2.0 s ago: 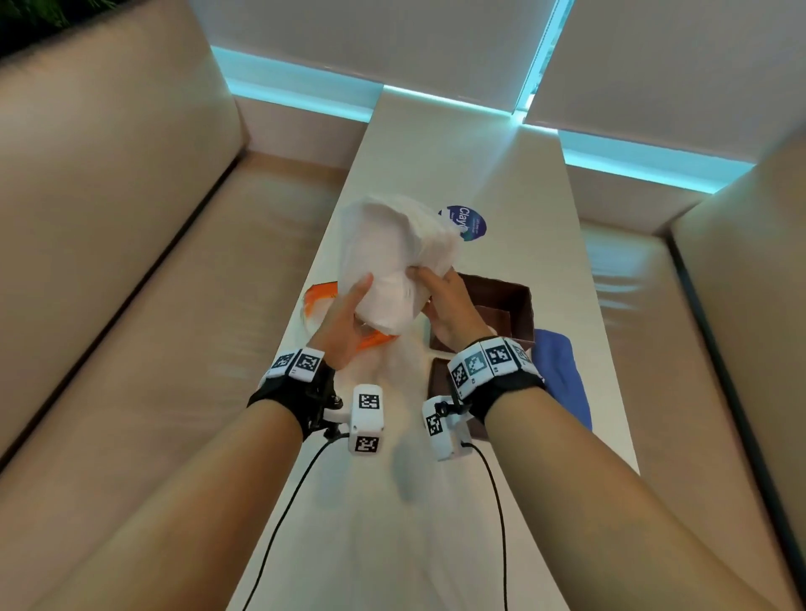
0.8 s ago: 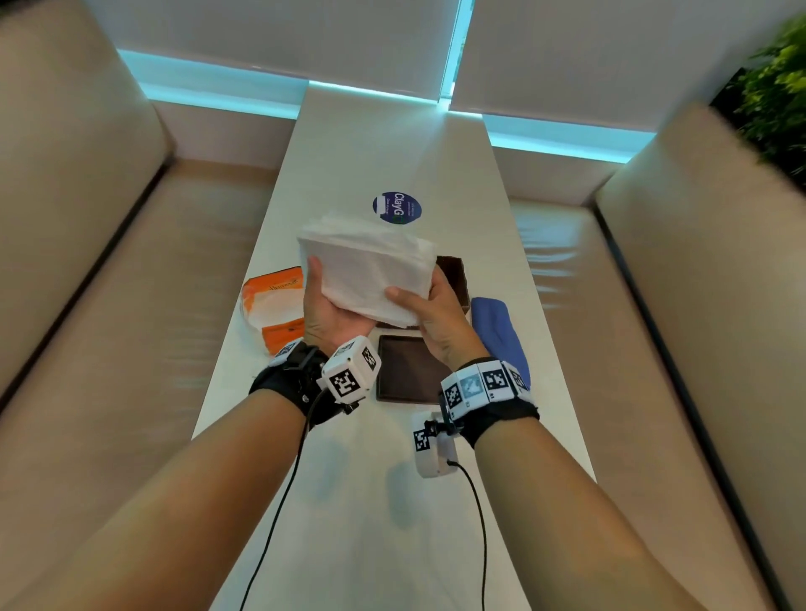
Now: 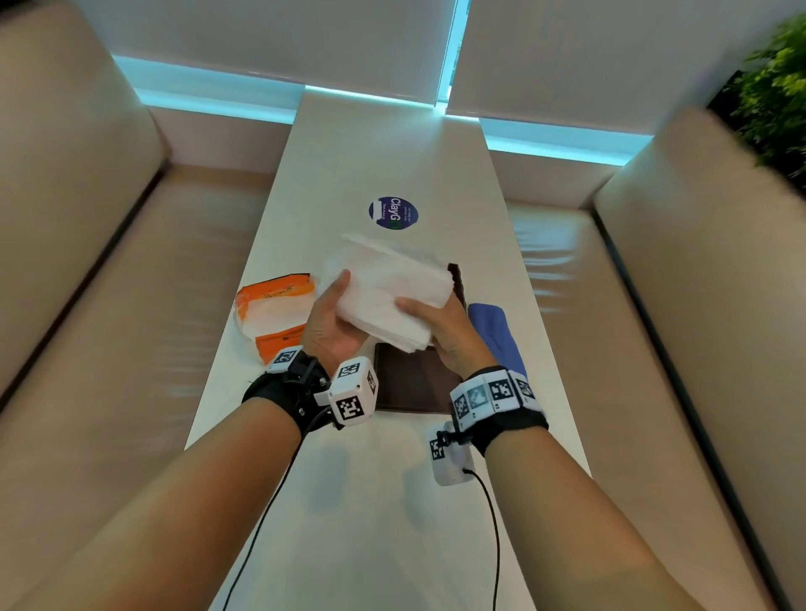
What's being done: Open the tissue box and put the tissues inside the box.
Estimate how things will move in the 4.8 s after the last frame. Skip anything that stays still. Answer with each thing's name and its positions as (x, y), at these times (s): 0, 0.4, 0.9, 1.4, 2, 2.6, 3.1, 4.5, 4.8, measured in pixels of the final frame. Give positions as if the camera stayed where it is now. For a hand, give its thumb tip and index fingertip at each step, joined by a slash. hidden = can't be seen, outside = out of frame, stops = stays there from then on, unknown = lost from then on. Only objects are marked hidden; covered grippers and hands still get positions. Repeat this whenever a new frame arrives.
stack of white tissues: (388, 290) (408, 297) (421, 272) (419, 274) hidden hidden hidden (419, 285) (419, 285)
left hand: (364, 272)/(374, 271) (384, 277)/(377, 270) (393, 267)/(379, 259) (402, 285)/(376, 251) unknown
right hand: (392, 305)/(405, 274) (427, 285)/(427, 278) (446, 264)/(454, 256) (440, 271)/(447, 261) unknown

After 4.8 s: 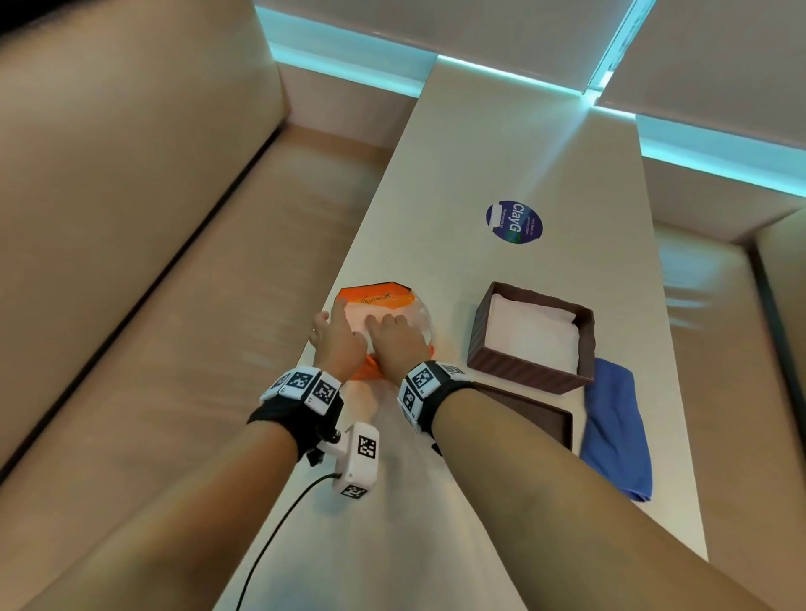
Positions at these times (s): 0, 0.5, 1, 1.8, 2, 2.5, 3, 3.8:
stack of white tissues: (375, 317) (398, 282) (499, 281) (541, 286) (516, 288) (502, 293) (505, 314) (530, 329)
left hand: (352, 335)/(346, 301) (342, 337)/(345, 298) (462, 281)/(480, 283) (536, 289)/(537, 287) (543, 296)/(533, 279) (521, 333)/(536, 293) (526, 318)/(534, 299) (515, 326)/(487, 297)
right hand: (377, 340)/(373, 319) (403, 296)/(401, 289) (522, 295)/(509, 271) (553, 330)/(564, 290) (551, 322)/(571, 291) (519, 311)/(536, 280) (525, 307)/(547, 284) (569, 337)/(592, 313)

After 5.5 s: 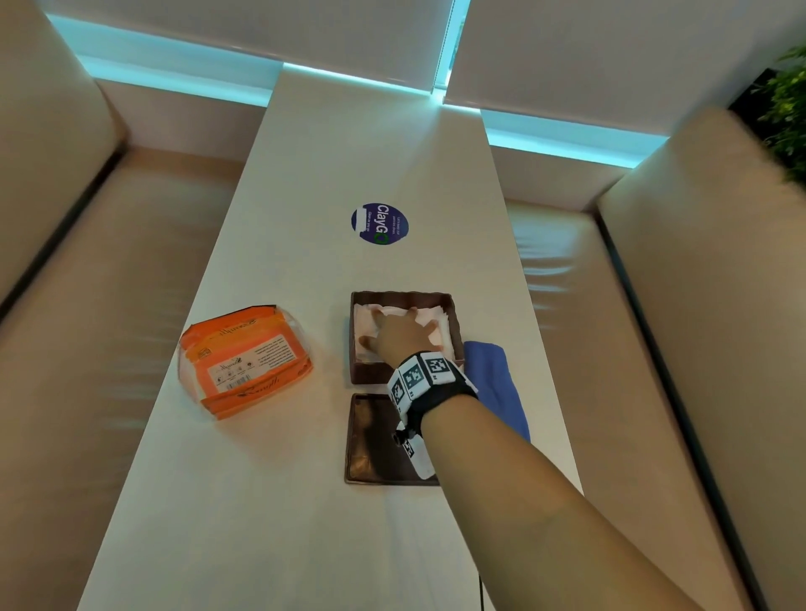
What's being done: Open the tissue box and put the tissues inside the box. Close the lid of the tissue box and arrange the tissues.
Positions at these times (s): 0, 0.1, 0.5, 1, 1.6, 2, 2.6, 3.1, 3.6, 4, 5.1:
flat brown tissue box lid: (388, 441) (388, 441) (388, 441) (388, 441) hidden hidden hidden hidden hidden (408, 323) (404, 322)

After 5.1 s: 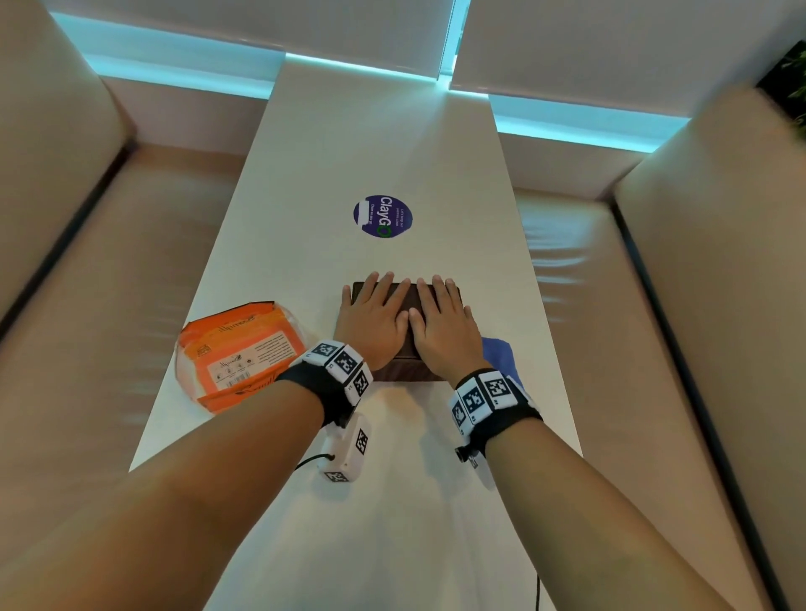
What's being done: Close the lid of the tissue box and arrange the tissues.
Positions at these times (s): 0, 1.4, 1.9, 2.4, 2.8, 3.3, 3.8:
stack of white tissues: hidden hidden hidden hidden (409, 307) (407, 345) (401, 349)
brown woven tissue box: (405, 343) (406, 339) (406, 340) (409, 320) (411, 347) (409, 365) (401, 369)
flat brown tissue box lid: (405, 317) (407, 319) (406, 325) (408, 339) hidden hidden hidden
left hand: (405, 308)/(404, 277) (360, 288)/(353, 322) (356, 301)/(353, 318) (357, 290)/(368, 298) (367, 289)/(373, 309) (352, 329)/(351, 316) (354, 332)/(353, 326)
right hand: (415, 308)/(423, 276) (439, 296)/(464, 286) (444, 289)/(445, 315) (450, 299)/(448, 305) (459, 328)/(454, 300) (463, 379)/(453, 340) (440, 333)/(432, 320)

